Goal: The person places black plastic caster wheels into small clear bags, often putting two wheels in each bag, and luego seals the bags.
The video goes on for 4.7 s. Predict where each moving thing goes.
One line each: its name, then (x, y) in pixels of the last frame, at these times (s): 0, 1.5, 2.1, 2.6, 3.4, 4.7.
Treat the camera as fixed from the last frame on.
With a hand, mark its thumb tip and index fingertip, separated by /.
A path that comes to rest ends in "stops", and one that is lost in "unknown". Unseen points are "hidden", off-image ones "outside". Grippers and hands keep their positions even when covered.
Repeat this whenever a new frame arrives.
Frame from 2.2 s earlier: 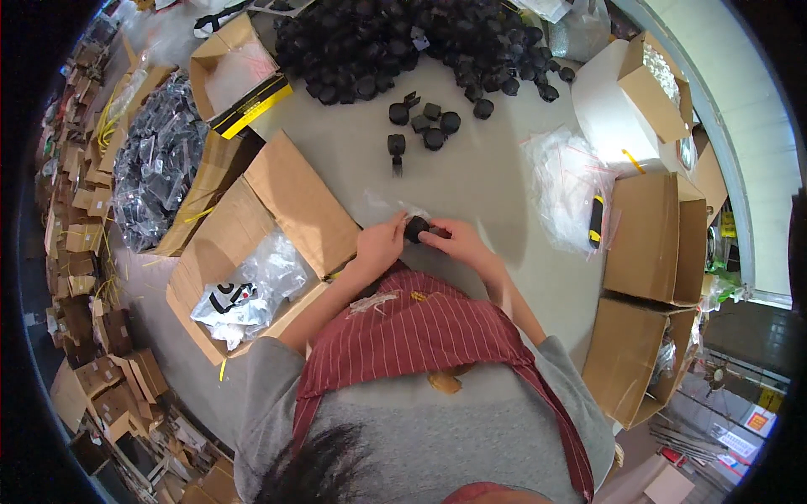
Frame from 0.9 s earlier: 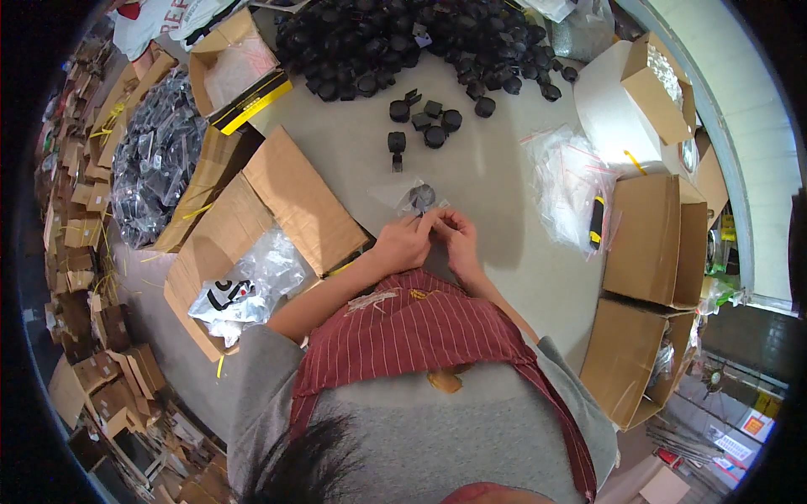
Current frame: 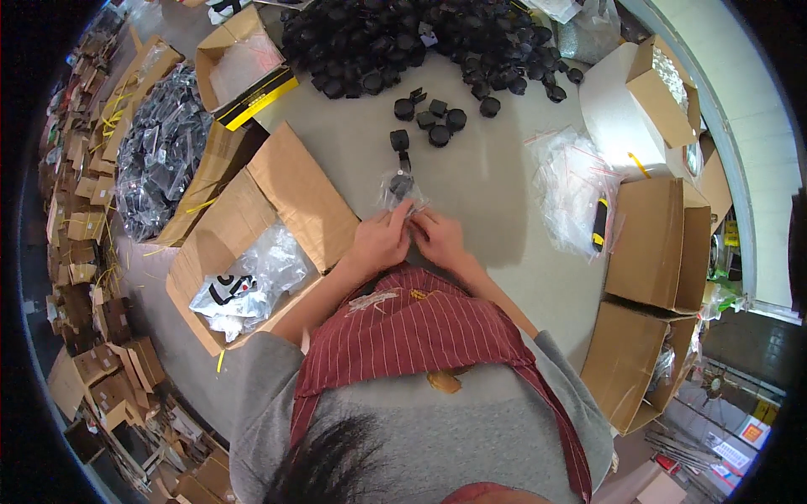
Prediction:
clear zip bag: (401, 192) (383, 187) (380, 192) (378, 197) (381, 194) (388, 204)
black caster wheel: (401, 188) (385, 183) (376, 174) (370, 177) (373, 177) (376, 186)
black caster wheel: (401, 145) (401, 145) (401, 145) (401, 145) (433, 214) (397, 213)
left hand: (406, 229)/(413, 203) (390, 234)/(387, 227) (394, 240)/(393, 233) (378, 234)/(372, 232) (397, 226)/(388, 227) (410, 244)/(404, 241)
right hand: (413, 228)/(413, 221) (406, 238)/(386, 208) (382, 225)/(367, 193) (404, 190)/(401, 172) (447, 206)/(444, 197) (410, 230)/(416, 221)

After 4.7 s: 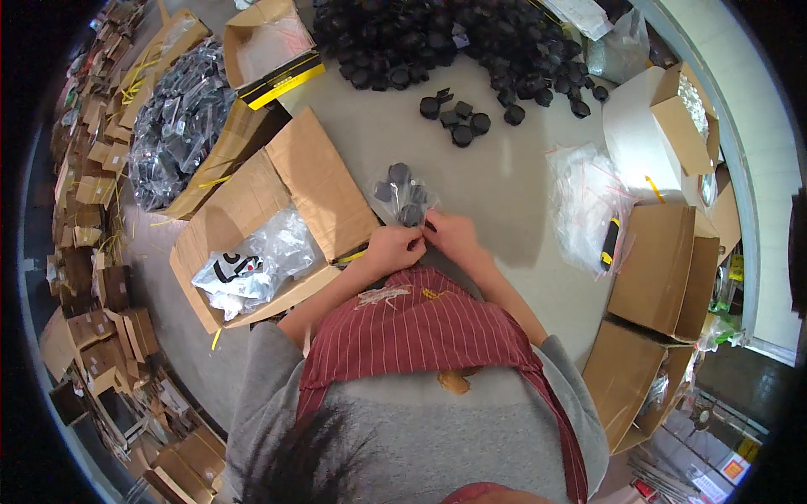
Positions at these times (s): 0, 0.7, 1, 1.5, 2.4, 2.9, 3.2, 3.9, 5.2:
clear zip bag: (403, 199) (433, 208) (449, 220) (473, 223) (461, 233) (459, 230) (466, 223) (689, 371) hidden
black caster wheel: (393, 180) (427, 196) hidden hidden hidden hidden hidden hidden hidden
black caster wheel: (412, 209) (430, 217) hidden hidden hidden hidden hidden hidden hidden
left hand: (421, 241)/(415, 238) (411, 226)/(408, 221) (443, 230)/(443, 205) (447, 213)/(448, 205) (453, 225)/(458, 221) (451, 215)/(453, 210) (444, 194)/(444, 188) (400, 164)/(402, 155) (474, 195)/(485, 193)
right hand: (423, 228)/(429, 219) (460, 223)/(454, 214) (465, 232)/(474, 227) (495, 239)/(501, 232) (470, 235)/(474, 227) (472, 240)/(477, 235) (485, 256)/(493, 252) (669, 379)/(667, 375) (503, 224)/(514, 205)

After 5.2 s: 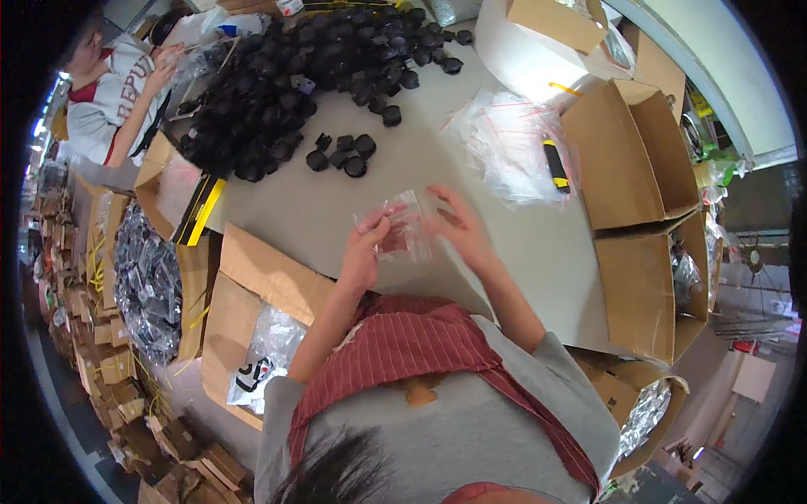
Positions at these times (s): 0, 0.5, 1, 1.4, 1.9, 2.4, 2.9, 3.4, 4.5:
clear zip bag: (398, 228) (377, 242) (396, 239) (383, 240) (377, 255) (360, 223) (331, 209) (314, 241) (337, 237)
black caster wheel: (349, 164) (349, 164) (349, 164) (349, 164) (349, 164) (349, 164) (349, 164) (376, 206) (385, 246)
left hand: (386, 216)/(399, 206) (365, 228)/(383, 215) (365, 243)/(363, 221) (384, 236)/(376, 226) (397, 250)/(401, 260) (372, 246)/(364, 241) (325, 238)/(317, 228) (320, 245)/(317, 239) (358, 245)/(357, 234)
right hand: (427, 224)/(428, 200) (423, 235)/(413, 227) (433, 234)/(431, 235) (408, 252)/(413, 253) (406, 252)/(415, 260) (402, 227)/(392, 212) (371, 214)/(357, 192) (380, 219)/(374, 194) (389, 261)/(386, 236)

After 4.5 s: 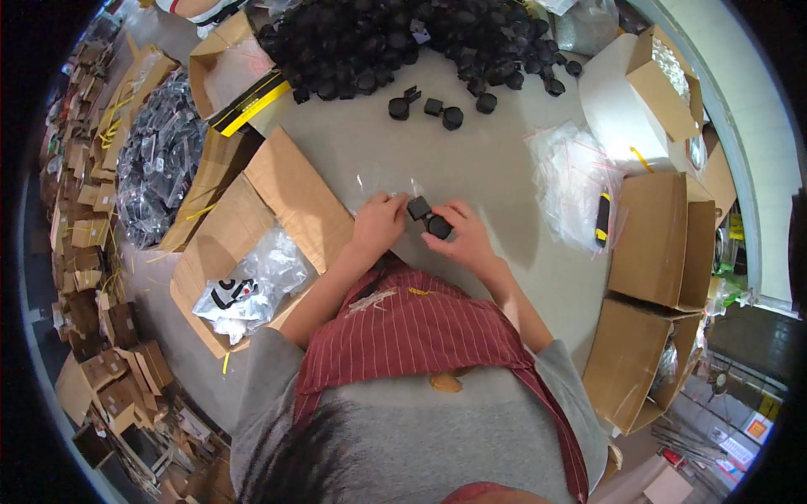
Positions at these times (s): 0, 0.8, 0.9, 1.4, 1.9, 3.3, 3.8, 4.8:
clear zip bag: (383, 189) (383, 175) (383, 174) (382, 173) (380, 174) (395, 163) (384, 180) (384, 166)
black caster wheel: (431, 219) (418, 225) (415, 224) (410, 207) (420, 195) (412, 191) (390, 186) (382, 162)
left hand: (401, 206)/(403, 196) (406, 211)/(415, 195) (405, 207)/(412, 193) (392, 184)/(391, 178) (395, 186)/(396, 180) (393, 209)/(388, 206) (403, 217)/(397, 215) (376, 181)/(370, 181)
right hand: (429, 235)/(436, 210) (418, 249)/(416, 211) (412, 248)/(414, 211) (423, 227)/(429, 203) (421, 202)/(421, 190) (408, 208)/(420, 185) (411, 213)/(405, 202) (409, 218)/(404, 203)

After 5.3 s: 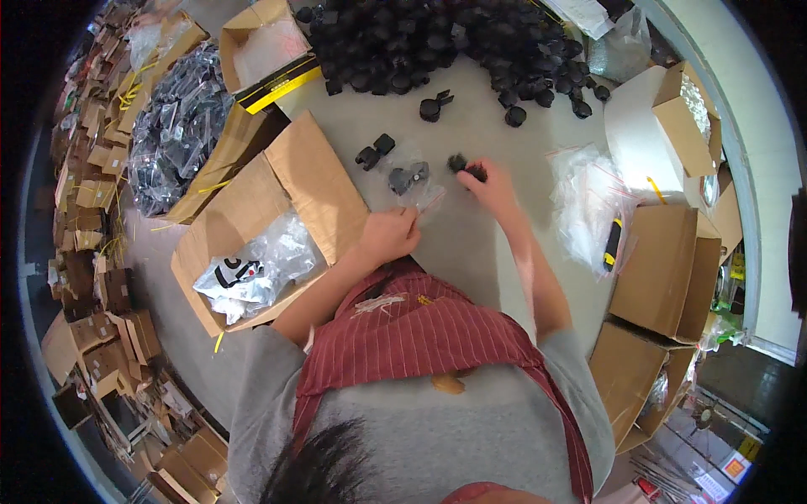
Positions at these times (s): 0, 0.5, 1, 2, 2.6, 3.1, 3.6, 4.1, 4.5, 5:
clear zip bag: (412, 184) (412, 182) (408, 186) (432, 176) (458, 259) (462, 248) (466, 257) (461, 253) (484, 252) (498, 244)
black caster wheel: (407, 178) (406, 180) (403, 184) (427, 161) hidden hidden hidden hidden hidden hidden
black caster wheel: (469, 169) (435, 211) (426, 208) (431, 186) hidden hidden hidden hidden hidden hidden
left hand: (416, 227)/(411, 221) (419, 229)/(416, 223) (416, 232)/(413, 227) (427, 197)/(418, 181) (440, 245)/(439, 236) (456, 241)/(452, 235) (458, 248)/(464, 242) (446, 225)/(445, 217) (466, 227)/(465, 220) (492, 224)/(494, 223)
right hand: (463, 175)/(467, 169) (450, 203)/(439, 219) (440, 203)/(432, 220) (445, 218)/(450, 218) (486, 271)/(484, 267) (479, 259)/(483, 256) (471, 257)/(476, 245) (490, 275)/(491, 267) (517, 273)/(522, 270) (510, 261)/(515, 230)

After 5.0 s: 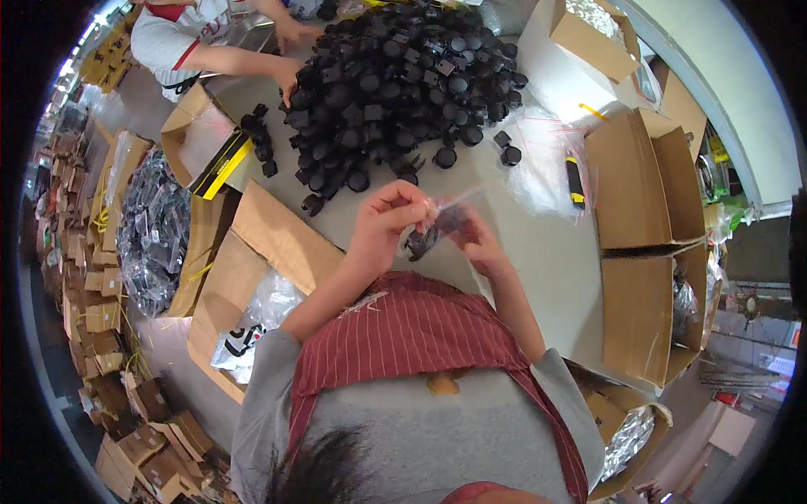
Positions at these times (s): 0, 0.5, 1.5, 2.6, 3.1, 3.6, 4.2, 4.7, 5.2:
clear zip bag: (440, 224) (501, 205) hidden hidden hidden hidden hidden hidden hidden
clear zip bag: hidden hidden hidden hidden hidden (488, 194) (432, 213) (371, 231) (365, 257)
left hand: (420, 208)/(423, 206) (321, 192)/(294, 173) (346, 189)/(323, 171) (434, 224)/(440, 208) (445, 206)/(446, 191) (464, 212)/(463, 188) (425, 205)/(440, 194) (393, 240)/(386, 236) (375, 273)/(371, 278)
right hand: (461, 236)/(457, 207) (518, 216)/(516, 206) (559, 197)/(563, 204) (560, 198)/(561, 199) (558, 189)/(564, 193) (499, 213)/(501, 206) (465, 229)/(463, 225) (399, 258)/(400, 258) (382, 276)/(389, 278)

